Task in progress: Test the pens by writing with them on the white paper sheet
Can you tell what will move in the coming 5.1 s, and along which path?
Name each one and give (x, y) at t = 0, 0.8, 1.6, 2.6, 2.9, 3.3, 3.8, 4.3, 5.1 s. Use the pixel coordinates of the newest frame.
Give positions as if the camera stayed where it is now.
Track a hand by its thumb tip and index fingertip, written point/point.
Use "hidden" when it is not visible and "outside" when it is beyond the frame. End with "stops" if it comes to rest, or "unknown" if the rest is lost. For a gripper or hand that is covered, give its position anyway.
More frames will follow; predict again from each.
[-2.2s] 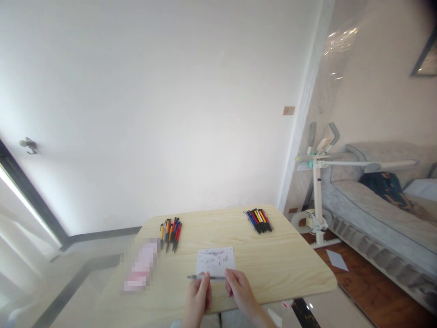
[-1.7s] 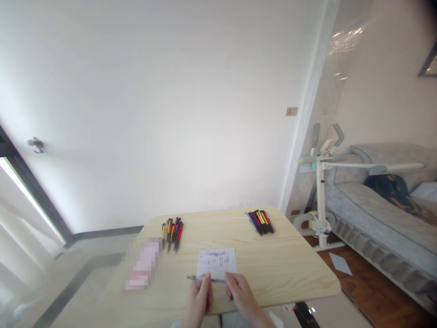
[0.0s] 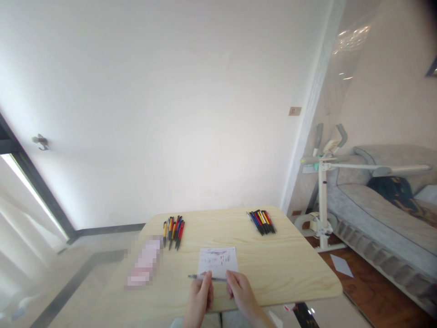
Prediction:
right hand: (227, 270)/(230, 292) (227, 271)/(230, 293) (226, 271)/(230, 293) (226, 271)/(230, 294) (226, 272)/(229, 295) (226, 272)/(229, 295) (225, 272)/(228, 294) (222, 278)/(225, 294) (220, 278)/(220, 294)

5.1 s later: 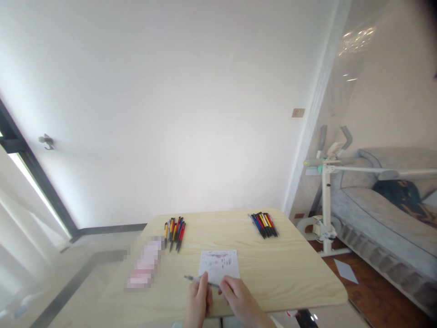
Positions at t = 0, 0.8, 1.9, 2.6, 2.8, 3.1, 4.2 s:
gray pen: (205, 282) (207, 281) (208, 289) (209, 290) (209, 290) (209, 284) (210, 285)
left hand: (206, 273)/(210, 303) (209, 273)/(212, 300) (204, 274)/(208, 295) (207, 275)/(209, 293) (207, 275)/(209, 294) (203, 273)/(208, 297) (205, 273)/(208, 293)
right hand: (221, 282)/(221, 298) (220, 282)/(222, 302) (219, 293)/(226, 311) (219, 295)/(221, 322) (219, 293)/(221, 320) (228, 280)/(228, 307) (223, 281)/(227, 310)

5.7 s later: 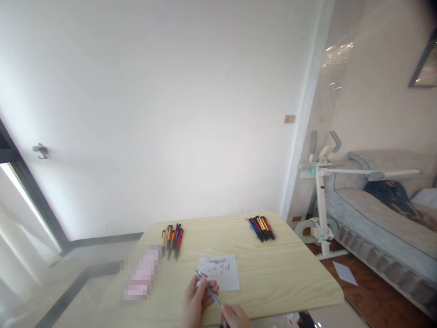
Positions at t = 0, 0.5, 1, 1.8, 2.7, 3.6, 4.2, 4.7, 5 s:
left hand: (208, 278)/(207, 279) (206, 277)/(204, 279) (206, 275)/(202, 276) (207, 279)/(209, 304) (207, 280)/(213, 302) (208, 280)/(213, 304) (208, 281)/(213, 303) stops
right hand: (222, 300)/(223, 326) (221, 304)/(221, 316) unknown

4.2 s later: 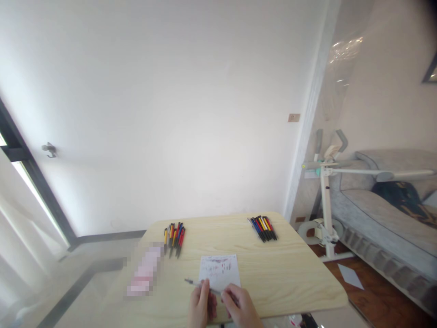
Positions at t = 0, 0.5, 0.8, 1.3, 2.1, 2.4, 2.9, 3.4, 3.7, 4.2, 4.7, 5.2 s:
right hand: (222, 292)/(224, 306) (223, 294)/(223, 301) (225, 289)/(223, 301) (223, 290)/(223, 307) (222, 294)/(223, 300) (221, 298)/(222, 295) (224, 289)/(225, 306) (223, 290)/(224, 304) (223, 292)/(223, 303) (222, 295)/(222, 299) (222, 295)/(223, 298) (222, 297)/(223, 296)

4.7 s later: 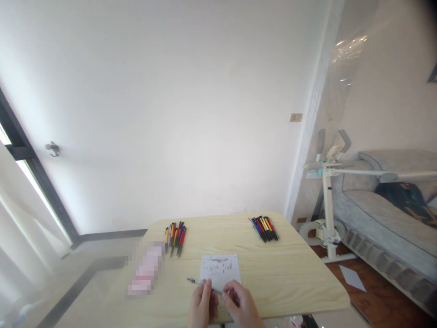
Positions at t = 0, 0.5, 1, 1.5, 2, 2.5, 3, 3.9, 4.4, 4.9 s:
right hand: (223, 295)/(223, 297) (223, 297)/(224, 295) (228, 289)/(229, 302) (229, 287)/(227, 304) (229, 287)/(228, 304) (228, 289)/(228, 303) (226, 291)/(226, 296) (228, 286)/(227, 304) (226, 291)/(226, 299) (226, 296)/(226, 294)

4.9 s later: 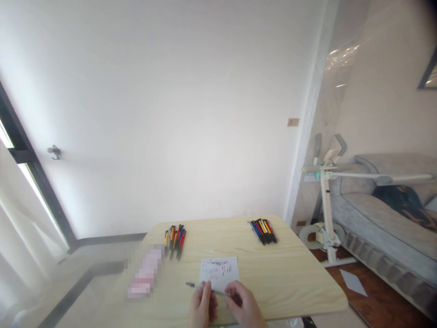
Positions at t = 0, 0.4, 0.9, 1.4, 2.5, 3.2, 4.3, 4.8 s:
right hand: (225, 298)/(225, 297) (225, 293)/(224, 299) (226, 291)/(226, 307) (226, 300)/(227, 301) (225, 295)/(227, 309) (225, 304)/(228, 304) (226, 296)/(227, 310) (225, 302)/(226, 305)

